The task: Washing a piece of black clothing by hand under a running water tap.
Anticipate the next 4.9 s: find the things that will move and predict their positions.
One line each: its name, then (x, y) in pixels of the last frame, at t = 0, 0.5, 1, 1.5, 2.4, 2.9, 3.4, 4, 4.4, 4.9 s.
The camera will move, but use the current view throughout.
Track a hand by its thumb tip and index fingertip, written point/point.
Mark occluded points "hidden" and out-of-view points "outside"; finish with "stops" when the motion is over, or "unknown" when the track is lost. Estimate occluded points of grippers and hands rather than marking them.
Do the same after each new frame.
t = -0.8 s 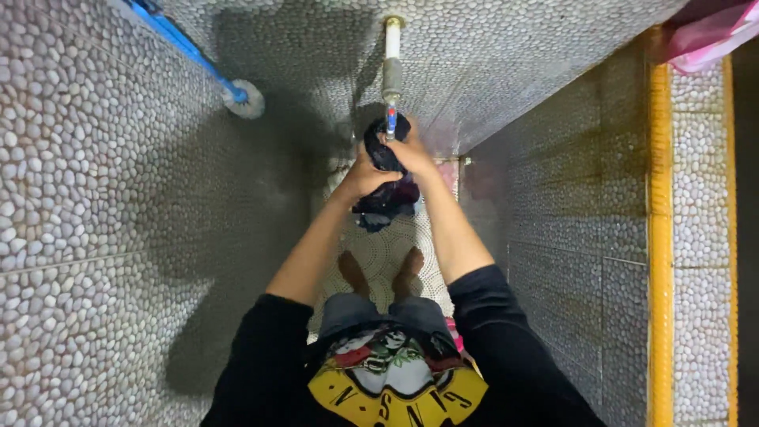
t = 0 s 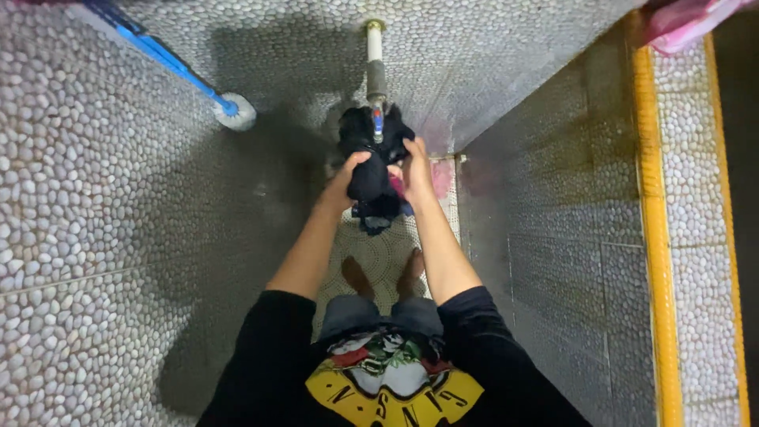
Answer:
black garment: (372, 152) (377, 155) (390, 178) (394, 166) (390, 138) (397, 124) (387, 141) (463, 138) (603, 140) (586, 152)
left hand: (373, 168)/(373, 157) (370, 154)/(382, 155) (413, 192)/(418, 192) (403, 162)/(414, 168) (406, 172)/(401, 161) (360, 138)/(382, 152) (403, 179)/(392, 169) (435, 175)/(428, 141) (412, 140)/(416, 141) (542, 158)/(546, 135)
right hand: (404, 142)/(402, 138) (426, 159)/(409, 168) (397, 112)/(382, 120) (431, 110)/(395, 113) (392, 115)/(398, 124) (435, 105)/(414, 95) (384, 99)/(400, 89) (462, 129)/(502, 109) (656, 115)/(696, 121) (604, 128)/(651, 113)

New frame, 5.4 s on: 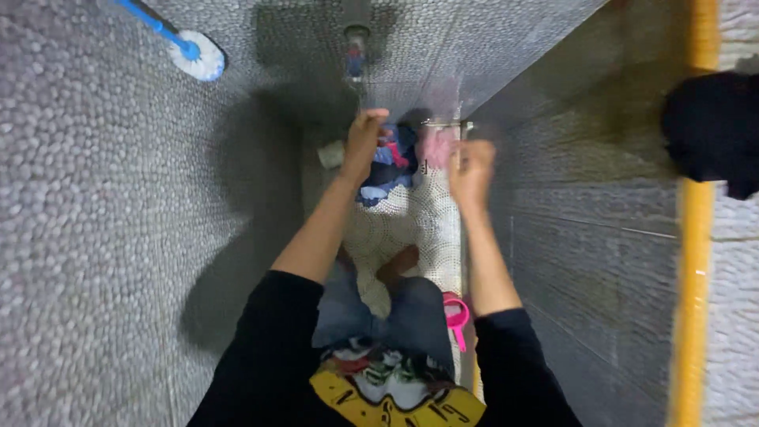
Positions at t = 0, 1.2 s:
dark navy garment: (385, 173) (358, 154)
left hand: (380, 115)/(387, 114) (351, 143)/(352, 150)
right hand: (457, 153)/(457, 148) (369, 148)/(372, 147)

